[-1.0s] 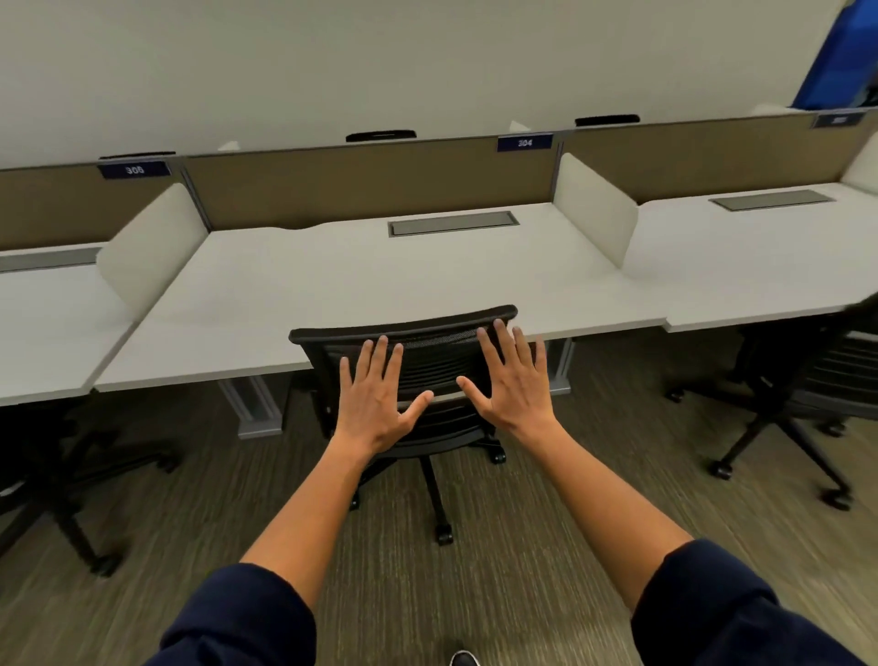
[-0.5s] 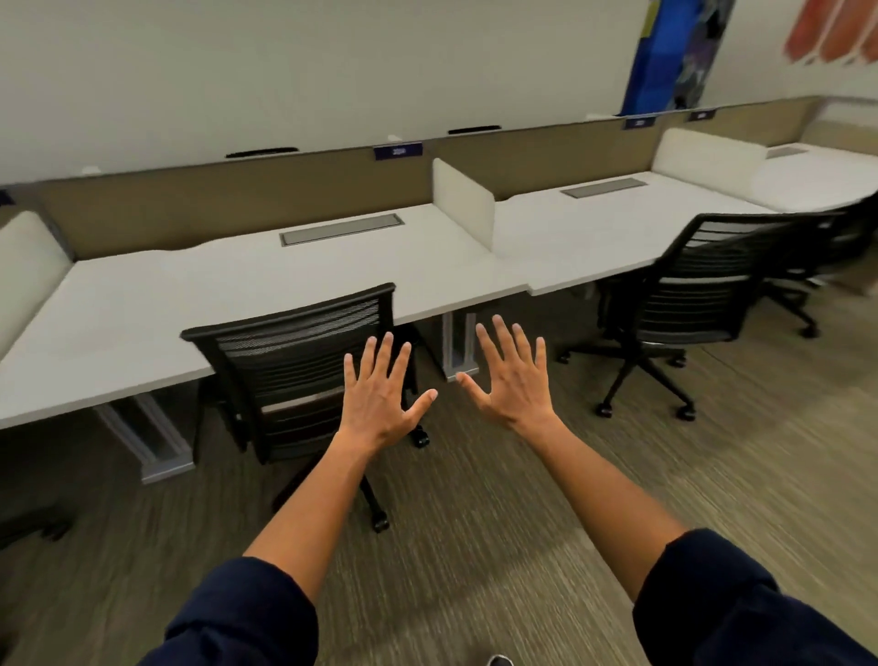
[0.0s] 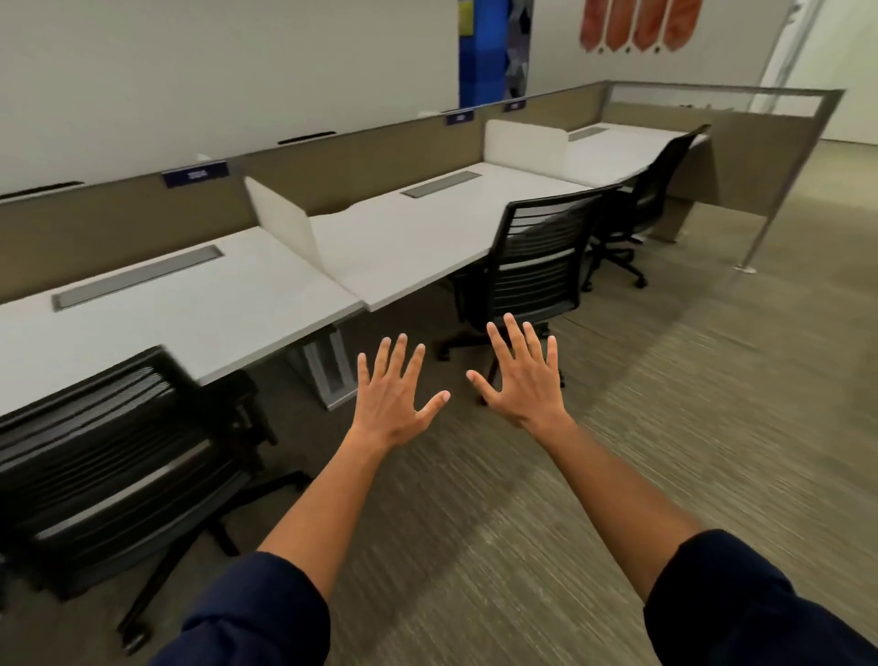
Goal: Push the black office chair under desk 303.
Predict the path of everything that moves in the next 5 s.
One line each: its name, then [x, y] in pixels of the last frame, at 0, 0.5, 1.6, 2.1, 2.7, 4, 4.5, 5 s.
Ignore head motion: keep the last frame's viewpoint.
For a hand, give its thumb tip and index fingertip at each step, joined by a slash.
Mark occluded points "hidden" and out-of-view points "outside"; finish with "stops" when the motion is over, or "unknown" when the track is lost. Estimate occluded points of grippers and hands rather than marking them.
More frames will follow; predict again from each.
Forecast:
left hand: [447, 390]/[419, 343] [588, 313]/[558, 282] [575, 196]/[555, 181] [561, 187]/[534, 191] [558, 200]/[540, 213] [560, 191]/[549, 208] [546, 185]/[534, 206] [542, 182]/[527, 204]
right hand: [472, 373]/[494, 327] [620, 297]/[636, 268] [597, 191]/[605, 177] [588, 185]/[581, 186] [579, 194]/[595, 204] [577, 184]/[584, 195] [560, 178]/[565, 188] [558, 177]/[561, 188]

